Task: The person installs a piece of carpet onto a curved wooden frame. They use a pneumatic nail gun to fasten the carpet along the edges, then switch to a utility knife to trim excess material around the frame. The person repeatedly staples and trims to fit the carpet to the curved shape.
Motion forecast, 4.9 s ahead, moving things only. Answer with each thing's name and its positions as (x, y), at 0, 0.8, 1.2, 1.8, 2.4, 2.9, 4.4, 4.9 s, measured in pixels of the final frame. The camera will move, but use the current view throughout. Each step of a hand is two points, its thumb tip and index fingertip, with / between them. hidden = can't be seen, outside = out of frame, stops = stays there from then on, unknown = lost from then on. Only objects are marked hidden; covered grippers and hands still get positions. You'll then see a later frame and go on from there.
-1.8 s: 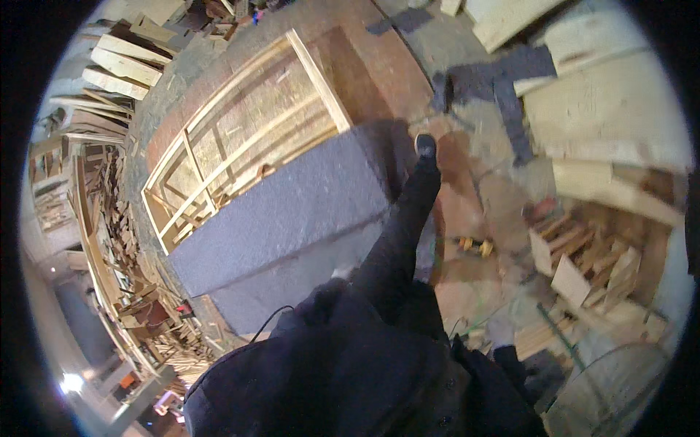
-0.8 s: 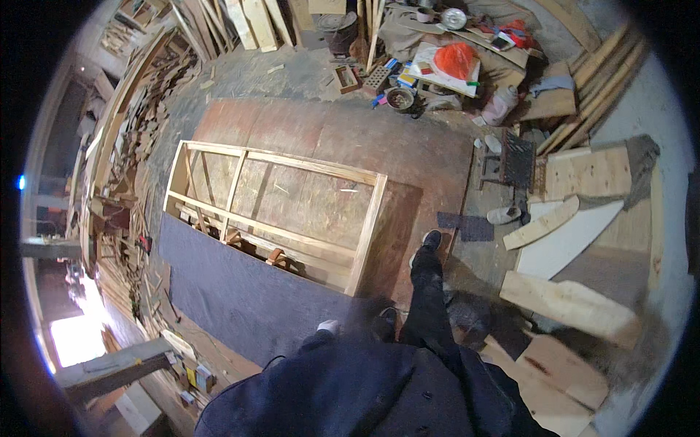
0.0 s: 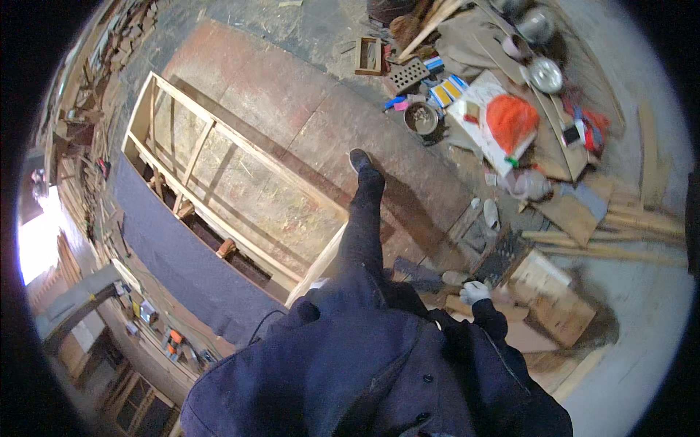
blue utility knife: (394, 103) (392, 103) (392, 110) (389, 179) (402, 273) (374, 373) hidden (202, 344)
left hand: (333, 282)/(334, 282) (397, 282)/(400, 287) (430, 280)/(434, 284) (405, 217)/(394, 217) (407, 279)/(413, 271) (372, 383)/(373, 376) (319, 411)/(320, 408) (254, 403)/(257, 401)
right hand: (466, 285)/(461, 285) (392, 106)/(392, 105) (388, 107)/(387, 104) (378, 171)/(379, 170) (352, 311)/(364, 308) outside (262, 369)/(264, 367) (200, 357)/(202, 355)

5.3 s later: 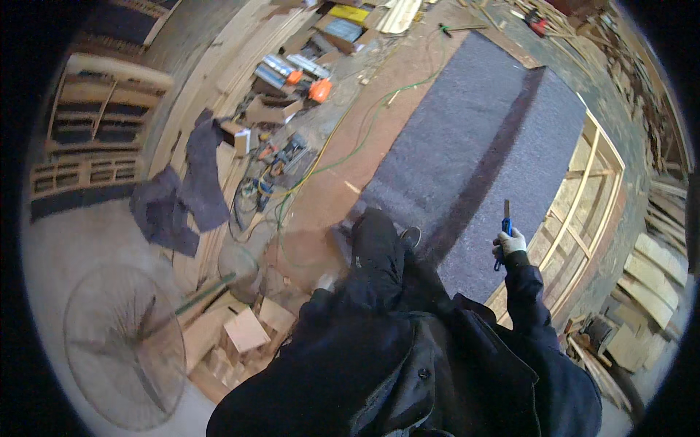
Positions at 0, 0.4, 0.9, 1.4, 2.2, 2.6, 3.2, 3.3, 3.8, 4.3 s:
blue utility knife: (506, 227) (490, 277) (528, 207) (552, 143) (552, 83) (556, 73) (551, 72) stops
gray felt carpet sheet: (481, 175) (481, 175) (481, 175) (481, 175) (540, 84) (538, 79) (538, 74) stops
left hand: (338, 274)/(340, 273) (339, 195)/(338, 194) (412, 66)/(412, 70) (506, 76)/(502, 80) (546, 66)/(543, 66) (546, 70)/(542, 71) stops
right hand: (500, 234)/(501, 233) (481, 275)/(484, 281) (456, 233)/(454, 243) (549, 142)/(547, 144) (552, 81)/(552, 85) (555, 74)/(559, 75) (551, 74)/(553, 72) stops

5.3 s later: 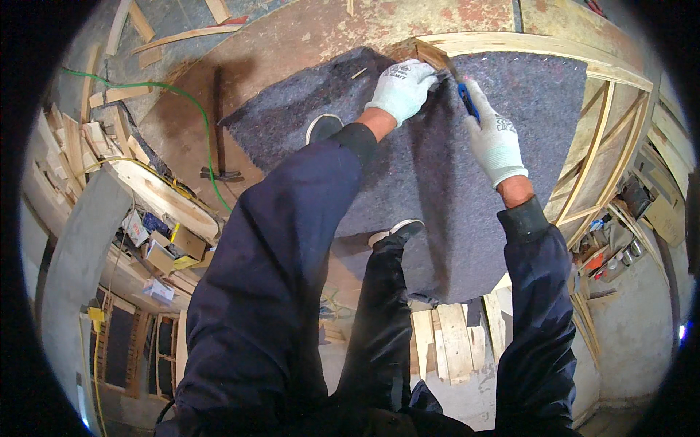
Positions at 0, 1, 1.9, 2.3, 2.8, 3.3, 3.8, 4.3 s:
blue utility knife: (466, 97) (458, 91) (450, 86) (464, 111) (463, 103) (458, 104) (454, 107) (462, 130)
gray felt carpet sheet: (421, 169) (424, 168) (424, 173) (429, 171) (436, 174) stops
left hand: (433, 78)/(432, 73) (428, 80)/(424, 72) (423, 87)/(420, 83) (416, 98)/(413, 94) (455, 104)/(437, 89) (444, 101)/(434, 94) (438, 105)/(432, 100) (430, 111)/(426, 106)
right hand: (473, 116)/(471, 80) (472, 116)/(463, 86) (465, 106)/(456, 81) (476, 136)/(471, 102) (472, 125)/(468, 92) (468, 122)/(458, 91) (467, 135)/(457, 104) (474, 157)/(468, 123)

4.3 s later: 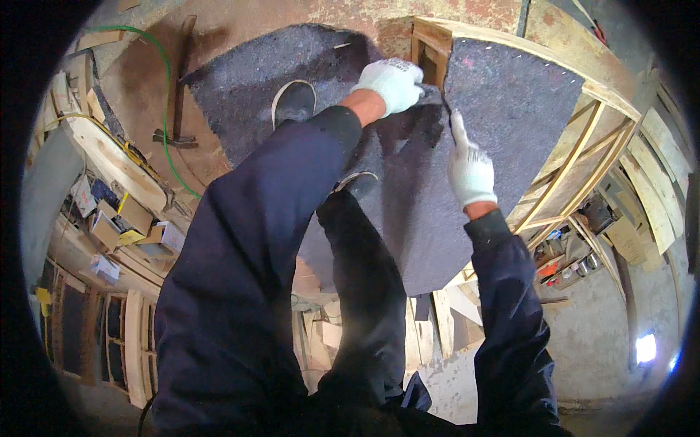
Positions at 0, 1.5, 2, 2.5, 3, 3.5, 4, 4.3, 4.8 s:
blue utility knife: (450, 116) (446, 159) (444, 139) (448, 154) (442, 160) (442, 182) (446, 188) (440, 175) (438, 181)
gray felt carpet sheet: (410, 158) (407, 178) (409, 191) (411, 191) (406, 196) (402, 201) stops
left hand: (418, 90)/(414, 85) (424, 145)/(416, 117) (426, 140)/(422, 126) (427, 142)/(422, 129) (417, 155)/(412, 144) (402, 173)/(396, 162) (430, 169)/(421, 150) (427, 171)/(422, 156) (424, 172)/(418, 165)
right hand: (458, 146)/(457, 110) (443, 176)/(457, 155) (449, 157)/(453, 153) (450, 170)/(455, 166) (448, 179)/(451, 176) (444, 198)/(450, 195) (446, 205)/(452, 180) (449, 200)/(444, 176) (444, 203)/(440, 179)

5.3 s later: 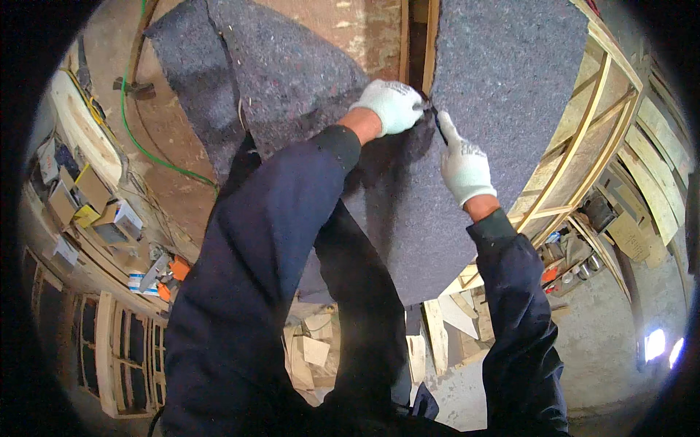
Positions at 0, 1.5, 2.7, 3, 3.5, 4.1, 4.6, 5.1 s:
blue utility knife: (439, 123) (435, 140) (431, 147) (427, 152) (431, 179) (451, 215) (437, 197) (428, 179)
gray felt carpet sheet: (399, 155) (390, 173) (389, 179) (388, 183) (389, 191) (389, 200) (389, 208) (387, 203)
left hand: (420, 112)/(412, 107) (408, 123)/(403, 111) (416, 141)/(412, 129) (413, 144)/(409, 134) (397, 156)/(396, 144) (424, 173)/(410, 145) (409, 171)/(403, 154) (407, 167)/(403, 150)
right hand: (448, 148)/(442, 113) (445, 171)/(441, 137) (440, 176)/(437, 146) (437, 174)/(434, 143) (436, 201)/(436, 172) (447, 234)/(459, 205) (438, 209)/(442, 187) (434, 191)/(432, 169)

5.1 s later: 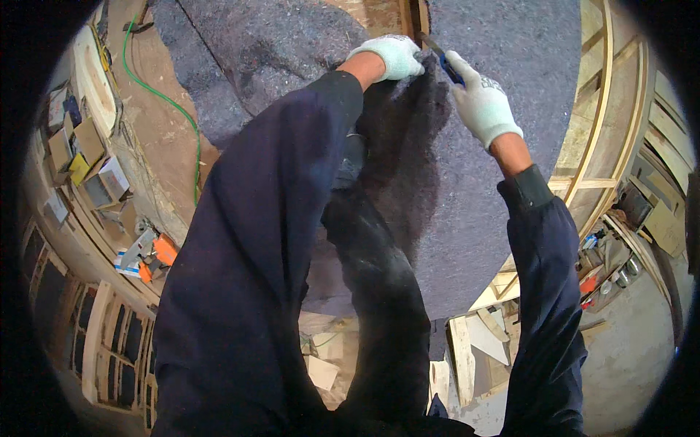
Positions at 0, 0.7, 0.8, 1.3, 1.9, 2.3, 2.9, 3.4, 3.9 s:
blue utility knife: (447, 67) (442, 74) (448, 80) (477, 81) (451, 74) (455, 94) (449, 101) (464, 114) (437, 98)
gray felt carpet sheet: (399, 126) (397, 132) (398, 128) (402, 141) (400, 141) (400, 141) (402, 148) (409, 153) (408, 158)
left hand: (419, 67)/(412, 55) (419, 75)/(415, 61) (418, 74)/(415, 61) (419, 77)/(416, 71) (417, 75)/(415, 70) (415, 83)/(410, 78) (414, 99)/(403, 90) (439, 109)/(422, 99) (425, 106)/(417, 99)
right hand: (458, 81)/(450, 54) (455, 91)/(447, 64) (462, 98)/(454, 70) (484, 99)/(478, 66) (468, 86)/(449, 61) (470, 104)/(455, 80) (464, 117)/(453, 91) (471, 135)/(469, 103) (451, 113)/(445, 88)

